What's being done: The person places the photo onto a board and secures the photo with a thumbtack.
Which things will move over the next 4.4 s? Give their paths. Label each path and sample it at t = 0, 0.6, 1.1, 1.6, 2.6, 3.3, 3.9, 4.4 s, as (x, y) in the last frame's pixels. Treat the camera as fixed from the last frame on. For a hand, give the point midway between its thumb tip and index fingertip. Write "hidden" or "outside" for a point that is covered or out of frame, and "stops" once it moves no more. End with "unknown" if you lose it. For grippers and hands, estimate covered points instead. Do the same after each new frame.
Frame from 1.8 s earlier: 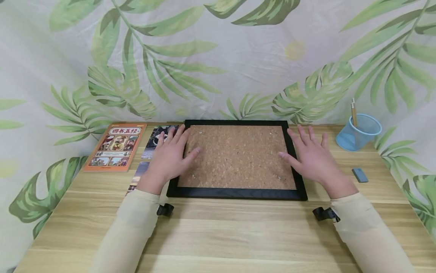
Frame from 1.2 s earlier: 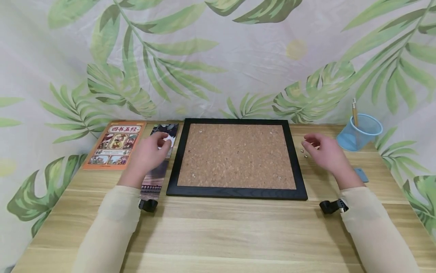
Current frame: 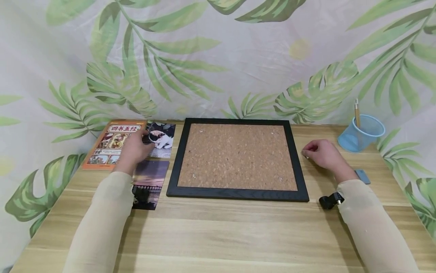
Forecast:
cat photo: (159, 140) (164, 139) (191, 146) (209, 152) (217, 153) stops
small metal thumbtack: (303, 152) (304, 150) (300, 146) (286, 143) (238, 135) (217, 135) stops
left hand: (144, 136) (146, 136) (174, 142) (194, 147) (201, 149) stops
right hand: (294, 152) (294, 149) (290, 145) (277, 143) (229, 135) (209, 135) stops

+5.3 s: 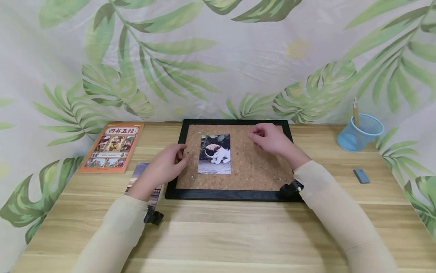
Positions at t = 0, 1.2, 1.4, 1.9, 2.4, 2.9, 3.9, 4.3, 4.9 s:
sunset pier photo: (142, 184) (146, 186) (145, 185) (144, 180) (156, 169) (194, 162) (248, 152) (258, 153) (260, 154)
small metal thumbtack: hidden (307, 158) (307, 157) (306, 158) (304, 157) (303, 155) (297, 153) (290, 151) (274, 142)
left hand: (180, 151) (137, 179) (135, 177) (127, 169) (136, 159) (175, 153) (230, 146) (240, 146) (242, 148)
right hand: (241, 137) (301, 156) (299, 156) (296, 157) (295, 156) (293, 152) (287, 148) (282, 146) (264, 140)

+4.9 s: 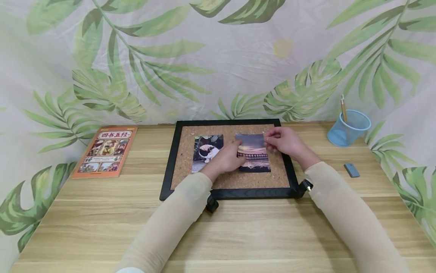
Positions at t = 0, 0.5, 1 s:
small metal thumbtack: (266, 140) (252, 137) (252, 137)
right hand: (256, 139) (243, 135) (241, 134)

